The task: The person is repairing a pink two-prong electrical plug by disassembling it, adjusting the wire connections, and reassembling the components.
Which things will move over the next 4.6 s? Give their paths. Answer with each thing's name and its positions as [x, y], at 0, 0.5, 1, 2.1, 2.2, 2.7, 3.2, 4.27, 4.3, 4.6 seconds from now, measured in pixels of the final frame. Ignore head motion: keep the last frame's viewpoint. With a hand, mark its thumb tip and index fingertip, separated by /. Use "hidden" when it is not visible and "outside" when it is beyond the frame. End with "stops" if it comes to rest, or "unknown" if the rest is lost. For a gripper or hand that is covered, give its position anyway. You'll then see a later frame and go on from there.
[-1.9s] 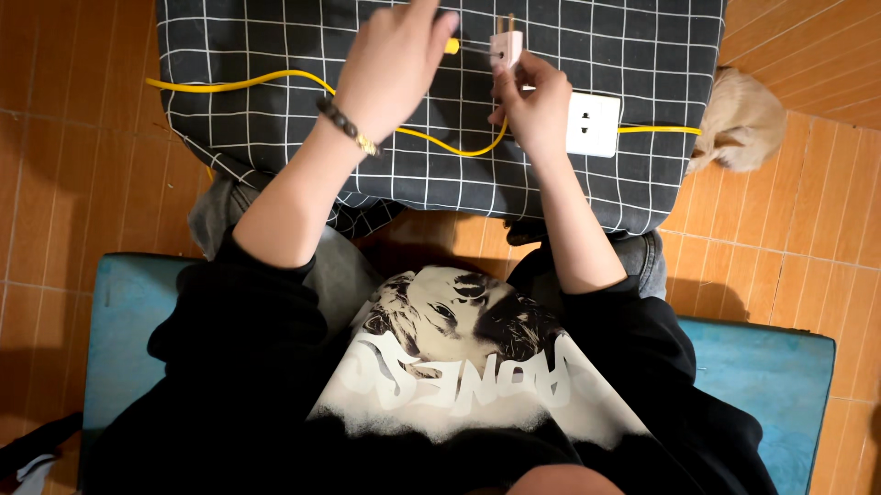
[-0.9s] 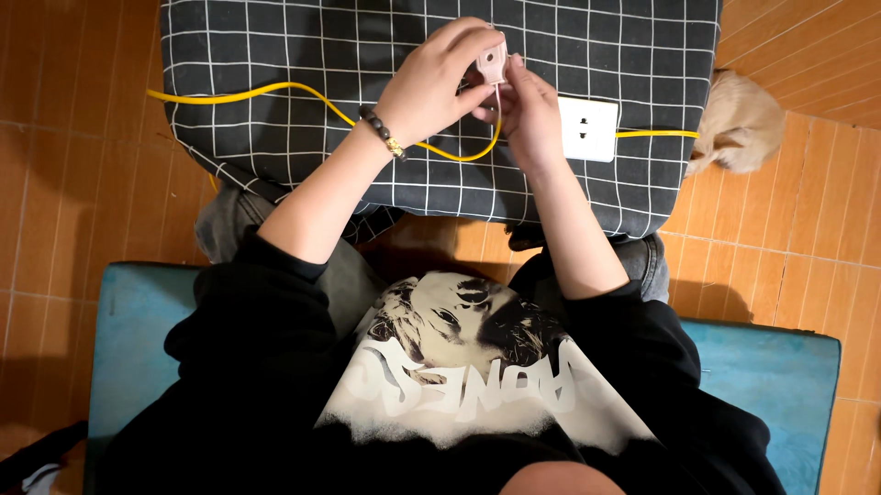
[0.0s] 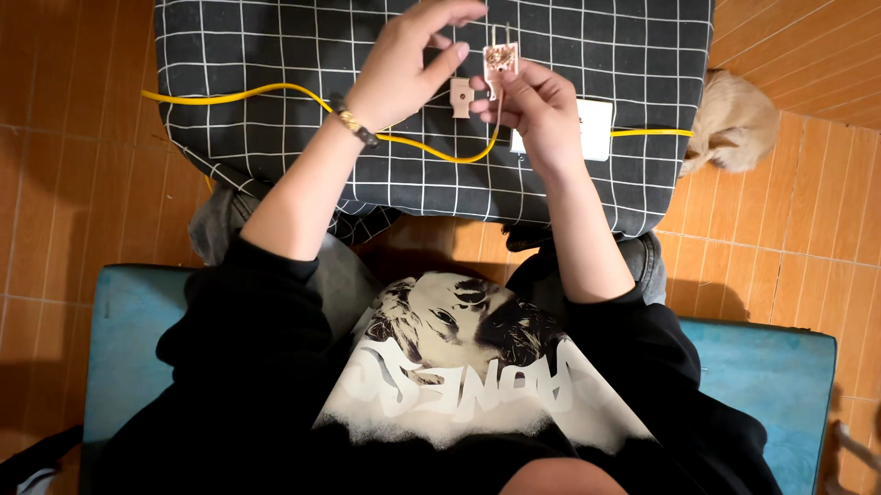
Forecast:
pink plug base: [501, 63] [492, 70] [491, 123] stops
brass plug prong: [493, 47] [480, 59] [477, 55] [486, 80] [483, 82] [446, 43] hidden hidden hidden hidden
brass plug prong: [508, 45] [497, 52] hidden [510, 61] [505, 61] [502, 60] [499, 58] [474, 61] [474, 61] [478, 73]
left hand: [461, 50]/[482, 19] [465, 58]/[471, 59] [465, 47]/[465, 50] [463, 77]/[465, 88] [463, 80]/[466, 87] [445, 42]/[446, 44] [488, 58]/[507, 73] [471, 57]/[466, 53] [472, 56]/[466, 52] [474, 62]/[468, 65]
right hand: [503, 72]/[485, 69] [501, 69]/[482, 69] [502, 67]/[497, 53] [499, 80]/[496, 82] [497, 80]/[493, 83] [517, 67]/[516, 58] [479, 105]/[466, 92] [495, 91]/[482, 86] [493, 93]/[483, 86] [495, 88]/[489, 90]

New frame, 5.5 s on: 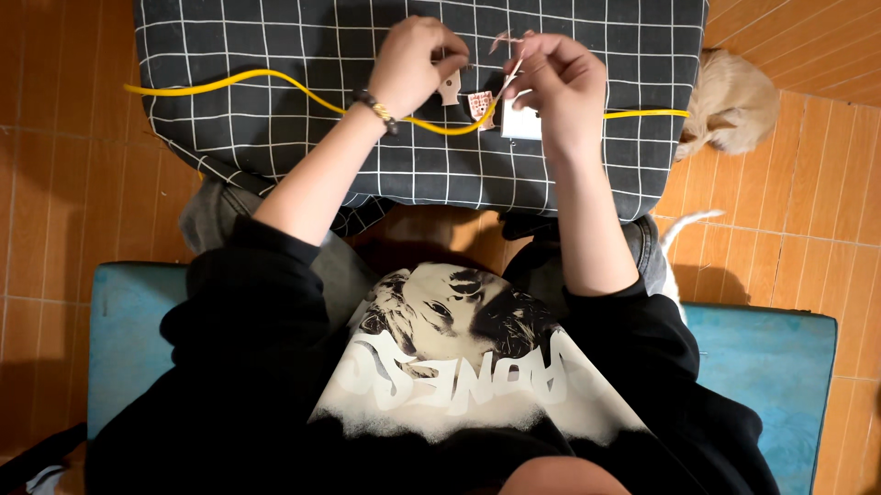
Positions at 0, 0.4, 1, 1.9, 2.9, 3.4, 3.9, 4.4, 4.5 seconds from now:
pink plug cover: [449, 88] [449, 88] [449, 88] [452, 90] [544, 39] [529, 50] [512, 62] [508, 54] [508, 54]
brass plug prong: hidden hidden [464, 84] [464, 84] [464, 81] [486, 62] [458, 65] [464, 58] [465, 58]
yellow electrical cable: [314, 96] [322, 78] [329, 120] [332, 90] stops
left hand: [469, 58]/[468, 57] [461, 78]/[445, 110] [428, 150]/[394, 154] [453, 102]/[453, 89] [457, 77]/[471, 63] [469, 53]/[473, 52] [453, 47]/[459, 54] stops
right hand: [522, 48]/[517, 52] [622, 5]/[607, 12] [632, 101]/[627, 108] [508, 100]/[519, 64] [538, 57]/[539, 35] [528, 71]/[528, 38] [509, 82]/[518, 46] [471, 123]/[494, 102] [474, 123]/[493, 101]

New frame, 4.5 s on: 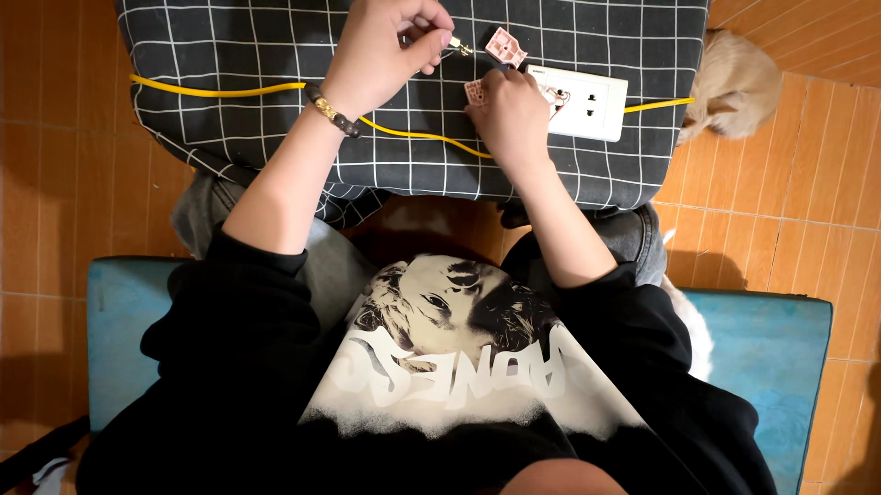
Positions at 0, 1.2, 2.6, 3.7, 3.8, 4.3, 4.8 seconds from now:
pink plug base: [475, 92] [486, 71] [513, 69] [524, 62] [518, 65] [500, 71] [505, 72]
brass plug prong: hidden hidden hidden [475, 40] [475, 56] [486, 59] [491, 71]
brass plug prong: [460, 45] [476, 59] hidden [519, 50] [512, 54] [496, 57] [495, 54]
left hand: [446, 34]/[448, 38] [472, 49]/[463, 52] [453, 31]/[462, 23] [463, 40]/[467, 32] [469, 52]/[475, 44] [485, 54]/[473, 58] [475, 78]/[484, 64]
right hand: [470, 112]/[489, 89] [482, 75]/[477, 55] [512, 61]/[508, 44] [523, 56]/[515, 41] [517, 59]/[508, 45] [502, 67]/[496, 53] [507, 63]/[499, 50]

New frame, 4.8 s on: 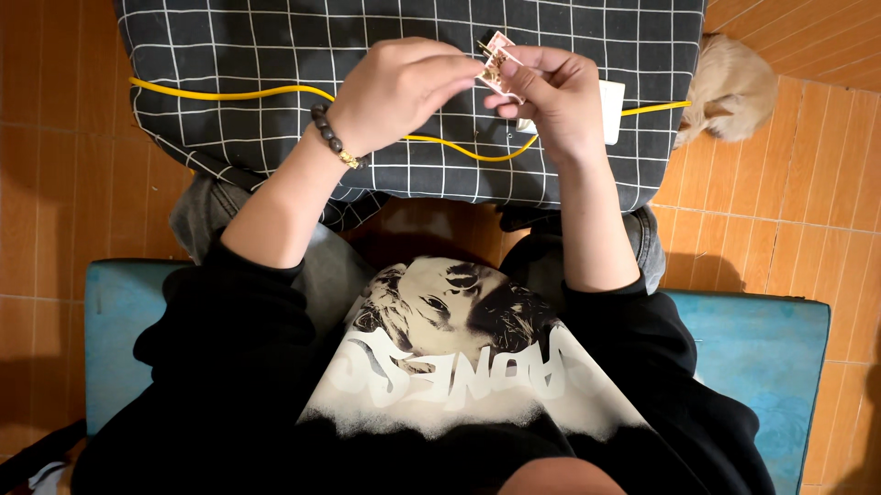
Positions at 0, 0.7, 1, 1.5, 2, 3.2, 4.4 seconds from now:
yellow and blue screwdriver: hidden hidden hidden hidden [393, 85] hidden [433, 18]
pink plug cover: [500, 43] [500, 43] [500, 43] [500, 43] [500, 43] [464, 35] [425, 90]
pink plug base: [500, 74] [496, 81] [493, 83] [492, 77] [557, 29] [540, 24] [516, 51]
brass plug prong: [486, 73] [482, 80] [480, 82] [478, 76] hidden hidden [502, 35]
brass plug prong: [490, 56] [485, 67] [484, 68] [482, 62] hidden hidden [517, 29]
left hand: [470, 80]/[479, 66] [470, 72]/[475, 75] [452, 68]/[471, 78] [440, 61]/[468, 69] [377, 36]/[376, 42] [467, 59]/[465, 29] [444, 37]/[419, 1]
right hand: [502, 65]/[494, 52] [496, 76]/[489, 64] [495, 76]/[487, 67] [493, 81]/[491, 57] [555, 29]/[554, 21] [563, 19]/[543, 9] [525, 45]/[519, 23]

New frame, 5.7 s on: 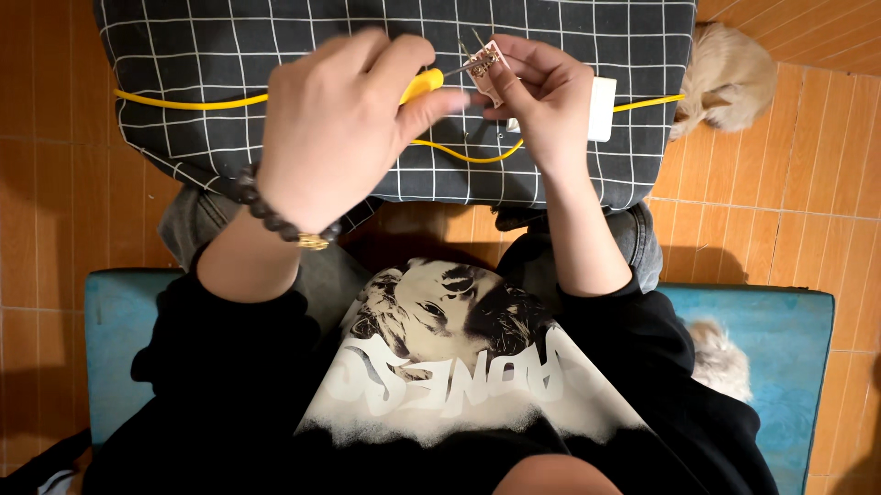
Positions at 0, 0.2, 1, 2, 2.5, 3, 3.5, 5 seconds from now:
yellow and blue screwdriver: [429, 81] [431, 86] [438, 110] [440, 98] [442, 91] [436, 71] [430, 78] [422, 91]
pink plug base: [487, 71] [484, 72] [477, 66] [482, 68] [487, 56] [488, 61] [506, 53] [497, 58]
brass plug prong: [468, 58] [469, 63] [459, 56] [466, 54] [473, 52] [475, 45] [493, 33] hidden
brass plug prong: [483, 48] [478, 49] [473, 49] [481, 46] [484, 41] [489, 38] [511, 27] hidden
left hand: [471, 102]/[414, 70] [431, 64]/[453, 55] [428, 95]/[516, 73] [434, 52]/outside [433, 81]/[530, 48] [459, 89]/outside [436, 80]/[423, 71] [413, 74]/[488, 26]
right hand: [492, 63]/[492, 42] [487, 66]/[488, 44] [479, 67]/[482, 41] [488, 65]/[490, 37] [493, 68]/[493, 38] [495, 58]/[498, 31] [514, 48]/[515, 24] [497, 59]/[500, 31]

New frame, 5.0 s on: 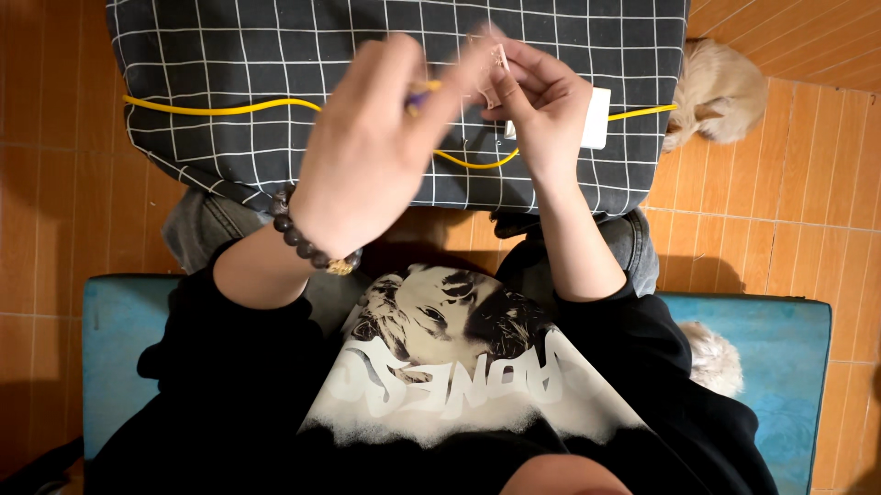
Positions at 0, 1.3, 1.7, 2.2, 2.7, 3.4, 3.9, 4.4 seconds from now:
yellow and blue screwdriver: [424, 91] hidden [401, 93] [364, 19] [355, 19] [330, 21] stops
pink plug cover: hidden hidden hidden [407, 103] [407, 103] [442, 23] [475, 39] [485, 43]
pink plug base: [494, 69] [484, 66] [490, 68] [551, 30] [541, 38] [494, 38] [495, 36] [505, 33]
brass plug prong: hidden [472, 55] [479, 50] [549, 18] [539, 26] [495, 22] [503, 16] [511, 9]
brass plug prong: hidden [487, 49] [494, 46] [563, 20] [553, 26] [511, 24] [503, 8] [522, 24]
left hand: [414, 82]/[485, 36] [438, 80]/[514, 58] [381, 91]/[460, 17] [354, 17]/[350, 36] [390, 80]/[395, 55] [436, 56]/[439, 8] [464, 64]/[474, 16] [478, 60]/[484, 13]
right hand: [494, 69]/[497, 44] [493, 72]/[497, 45] [497, 66]/[500, 40] [549, 35]/[558, 12] [553, 38]/[549, 28] [500, 55]/[511, 11] [494, 60]/[500, 18] [514, 58]/[511, 22]

